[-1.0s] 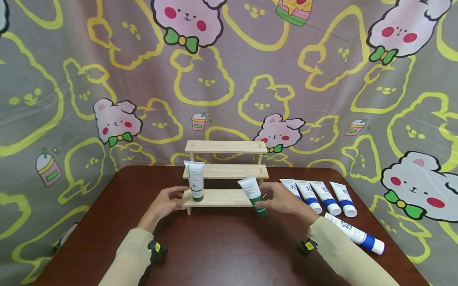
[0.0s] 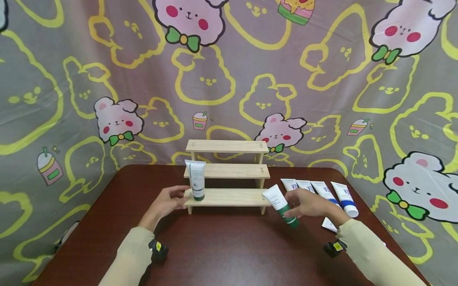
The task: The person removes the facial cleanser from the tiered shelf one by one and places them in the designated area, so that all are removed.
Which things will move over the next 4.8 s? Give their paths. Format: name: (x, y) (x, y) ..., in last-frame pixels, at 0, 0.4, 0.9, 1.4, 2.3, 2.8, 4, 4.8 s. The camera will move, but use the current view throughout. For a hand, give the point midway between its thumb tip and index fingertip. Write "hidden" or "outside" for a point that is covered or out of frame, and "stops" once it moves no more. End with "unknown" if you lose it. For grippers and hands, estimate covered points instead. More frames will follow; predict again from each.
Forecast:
small white and green cleanser tube: (282, 207) (295, 218) (306, 225) (314, 230) (319, 233) stops
right hand: (283, 213) (298, 225) (310, 232) (319, 236) (324, 237) (326, 237) (268, 195) (226, 184)

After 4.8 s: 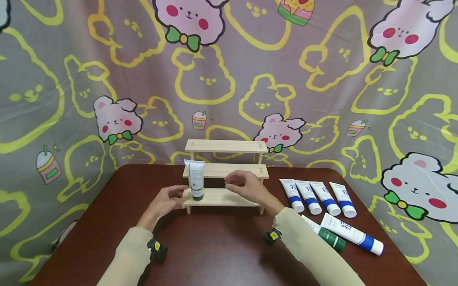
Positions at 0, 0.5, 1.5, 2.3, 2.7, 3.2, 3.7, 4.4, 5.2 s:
large white cleanser tube with green cap: (197, 180) (197, 180) (196, 180) (199, 180) (207, 178) (229, 183) (247, 194) (274, 214) (293, 232)
right hand: (225, 184) (206, 184) (196, 182) (199, 182) (207, 181) (229, 186) (249, 196) (275, 217) (296, 234)

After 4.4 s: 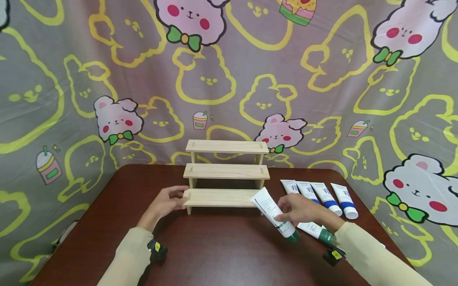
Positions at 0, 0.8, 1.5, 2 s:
large white cleanser tube with green cap: (275, 215) (294, 233) (298, 237) (298, 237)
right hand: (276, 218) (297, 235) stops

